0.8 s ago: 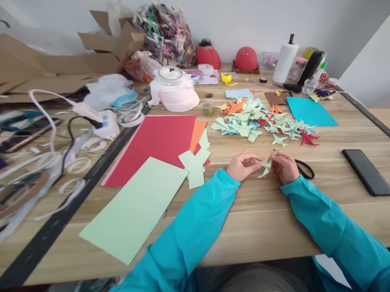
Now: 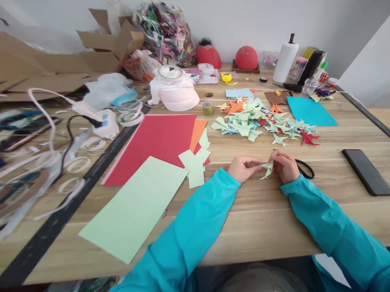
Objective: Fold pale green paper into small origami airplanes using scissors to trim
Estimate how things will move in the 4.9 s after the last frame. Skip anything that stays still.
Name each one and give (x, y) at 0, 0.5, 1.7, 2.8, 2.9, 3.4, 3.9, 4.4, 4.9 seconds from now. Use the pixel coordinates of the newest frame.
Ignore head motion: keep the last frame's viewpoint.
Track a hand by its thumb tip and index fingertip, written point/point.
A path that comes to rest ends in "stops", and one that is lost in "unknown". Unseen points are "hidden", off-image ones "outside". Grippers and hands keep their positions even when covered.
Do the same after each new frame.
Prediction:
pale green origami airplane: (268, 168) (269, 168) (267, 162) (257, 159) stops
left hand: (267, 169)/(265, 163) (267, 171)/(264, 157) (267, 168)/(277, 162) (264, 164)/(265, 156) (264, 163)/(265, 157) (264, 162)/(261, 160) stops
right hand: (271, 156)/(273, 160) (272, 156)/(273, 160) (269, 153)/(269, 157) (263, 163)/(260, 162) (263, 162)/(260, 161) stops

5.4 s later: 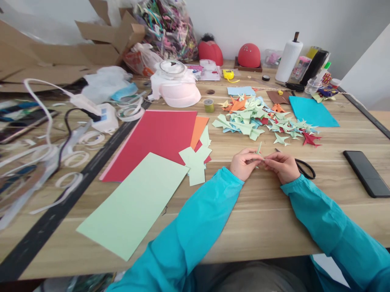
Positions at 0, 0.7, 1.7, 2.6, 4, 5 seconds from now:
left hand: (263, 160)/(264, 160) (264, 164)/(263, 163) (262, 162)/(263, 159) (263, 163)/(265, 161) (264, 161)/(265, 157) (263, 160)/(255, 142)
right hand: (264, 161)/(265, 160) (264, 162)/(265, 161) (266, 161)/(266, 159) (264, 159)/(267, 160) (265, 160)/(265, 158) (259, 166)/(260, 167)

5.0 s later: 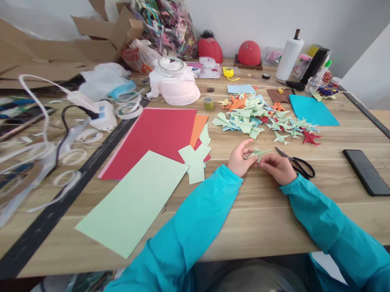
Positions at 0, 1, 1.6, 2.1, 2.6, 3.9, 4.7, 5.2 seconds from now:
left hand: (263, 158)/(255, 140) (264, 167)/(262, 143) (264, 165)/(262, 143) (264, 163)/(260, 142) (264, 164)/(261, 143) (260, 161)/(261, 147) (262, 158)/(257, 148) (265, 158)/(260, 149)
right hand: (259, 164)/(260, 165) (260, 166)/(263, 168) (261, 165)/(263, 166) (260, 163)/(261, 165) (261, 163)/(261, 164) (260, 162)/(260, 164) (258, 163)/(261, 163) (264, 158)/(264, 159)

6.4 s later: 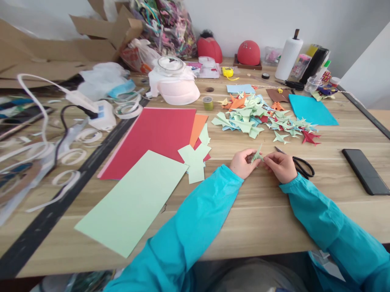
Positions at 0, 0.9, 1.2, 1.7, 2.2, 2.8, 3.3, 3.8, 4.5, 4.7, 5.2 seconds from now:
pale green origami airplane: (256, 156) (256, 155) (256, 155) (256, 155) (256, 154) (256, 154) (254, 152) (254, 152) (263, 151) stops
left hand: (264, 161)/(263, 154) (264, 160)/(262, 154) (265, 161)/(261, 154) (264, 161)/(262, 154) (264, 160)/(261, 154) (264, 160)/(261, 154) (263, 157)/(259, 152) (265, 155)/(259, 151) (269, 162)/(257, 147) (267, 163)/(260, 154) (261, 162)/(259, 161)
right hand: (262, 157)/(264, 162) (264, 156)/(262, 156) (263, 157)/(264, 159) (262, 158)/(264, 161) (264, 156)/(263, 157) (263, 156)/(264, 158) (259, 164)/(263, 167) (256, 168)/(255, 168) (266, 160)/(265, 163) (268, 158)/(268, 164) (267, 159)/(269, 165)

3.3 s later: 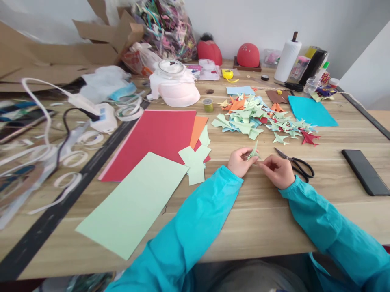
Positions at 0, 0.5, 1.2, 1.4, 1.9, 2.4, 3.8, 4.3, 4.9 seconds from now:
pale green origami airplane: (253, 153) (254, 153) (263, 152) (263, 152) (261, 153) (262, 153) (259, 158) (261, 160) (260, 161)
left hand: (262, 158)/(259, 153) (265, 156)/(259, 152) (268, 164)/(257, 148) (266, 164)/(259, 155) (260, 163)/(258, 162) (262, 160)/(256, 160) (257, 156)/(250, 150) (262, 162)/(260, 159) (264, 166)/(260, 159)
right hand: (259, 165)/(263, 168) (256, 169)/(255, 169) (265, 161)/(265, 164) (267, 160)/(268, 165) (267, 160)/(269, 166) (268, 157)/(268, 160) (266, 160)/(262, 160) stops

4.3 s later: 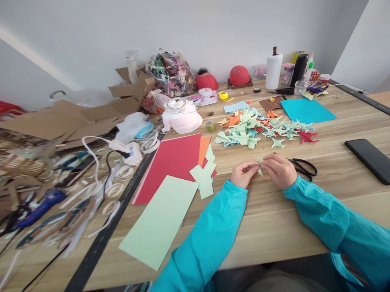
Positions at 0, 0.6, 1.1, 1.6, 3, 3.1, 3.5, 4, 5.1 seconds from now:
left hand: (261, 168)/(259, 165) (263, 171)/(260, 165) (263, 169)/(259, 164) (260, 168)/(258, 165) (257, 167)/(258, 165) (258, 167)/(259, 166) (257, 166)/(260, 166) (256, 167)/(259, 164) (251, 160)/(251, 158)

